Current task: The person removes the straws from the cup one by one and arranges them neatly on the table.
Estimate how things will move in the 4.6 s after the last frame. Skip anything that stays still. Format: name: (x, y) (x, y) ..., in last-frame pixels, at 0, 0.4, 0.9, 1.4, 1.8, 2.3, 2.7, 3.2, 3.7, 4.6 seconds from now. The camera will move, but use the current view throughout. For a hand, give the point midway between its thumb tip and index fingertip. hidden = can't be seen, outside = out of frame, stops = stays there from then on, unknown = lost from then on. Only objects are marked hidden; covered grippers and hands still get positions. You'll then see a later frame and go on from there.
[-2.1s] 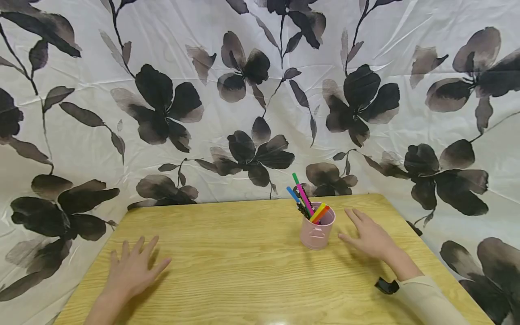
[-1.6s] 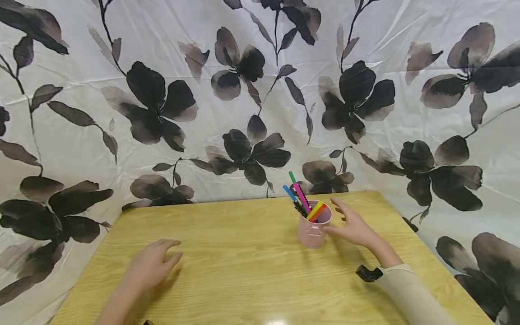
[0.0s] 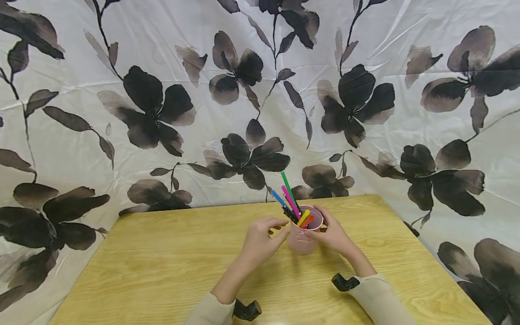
yellow straw: (303, 218) (309, 219) (314, 222) (306, 217) (291, 206) (243, 200) (249, 227) (260, 236) (265, 235) (264, 240)
left hand: (281, 225) (298, 223) (308, 222) (301, 215) (282, 205) (229, 191) (240, 201) (251, 209) (256, 214) (255, 219)

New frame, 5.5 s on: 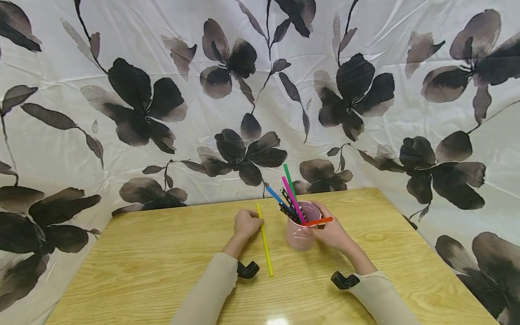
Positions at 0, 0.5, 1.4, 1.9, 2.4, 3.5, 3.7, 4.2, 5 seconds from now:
red straw: (315, 222) (315, 222) (315, 222) (315, 222) (315, 222) (305, 223) (302, 223) (283, 216) (224, 218)
left hand: (254, 216) (256, 216) (256, 216) (262, 216) (295, 222) (299, 223) (296, 223) (278, 216) (211, 193)

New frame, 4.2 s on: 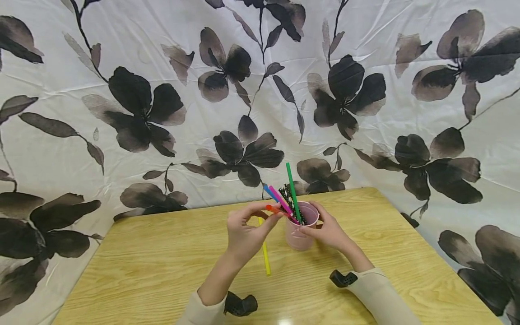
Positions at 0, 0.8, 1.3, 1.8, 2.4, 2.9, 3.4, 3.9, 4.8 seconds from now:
red straw: (278, 211) (221, 214) (230, 229) (240, 231) (244, 235) (246, 241) stops
left hand: (272, 210) (208, 189) (222, 201) (235, 205) (240, 213) (243, 219) stops

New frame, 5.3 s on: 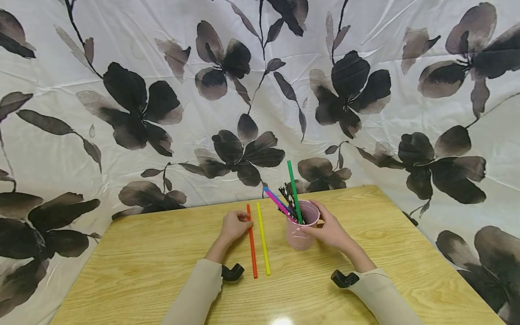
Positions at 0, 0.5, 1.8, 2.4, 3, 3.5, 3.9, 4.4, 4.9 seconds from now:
magenta straw: (284, 209) (284, 209) (284, 209) (286, 206) (276, 206) (225, 200) (216, 220) (222, 232) (229, 236)
left hand: (245, 218) (244, 218) (258, 211) (273, 206) (259, 196) (210, 173) (206, 185) (214, 198) (222, 206)

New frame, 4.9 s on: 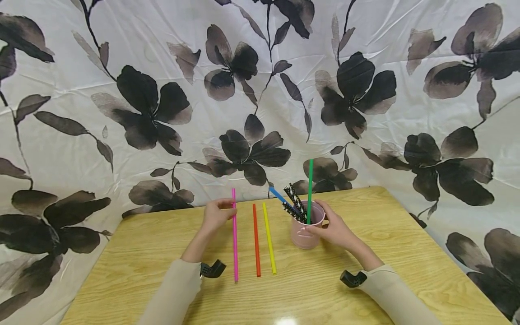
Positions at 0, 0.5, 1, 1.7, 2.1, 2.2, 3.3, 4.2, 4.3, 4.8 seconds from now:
magenta straw: (235, 235) (241, 236) (241, 238) (241, 241) (242, 242) (242, 242) (242, 241) (247, 245) stops
left hand: (229, 205) (234, 208) (236, 213) (237, 217) (237, 217) (237, 217) (235, 211) (266, 199) (270, 199) (275, 201)

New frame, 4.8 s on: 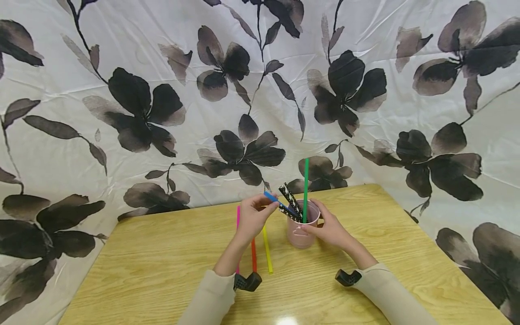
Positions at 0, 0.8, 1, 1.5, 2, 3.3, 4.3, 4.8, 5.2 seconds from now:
blue straw: (280, 204) (240, 188) (233, 194) (212, 216) (213, 233) (221, 242) stops
left hand: (270, 200) (217, 171) (211, 173) (198, 188) (204, 203) (217, 214) stops

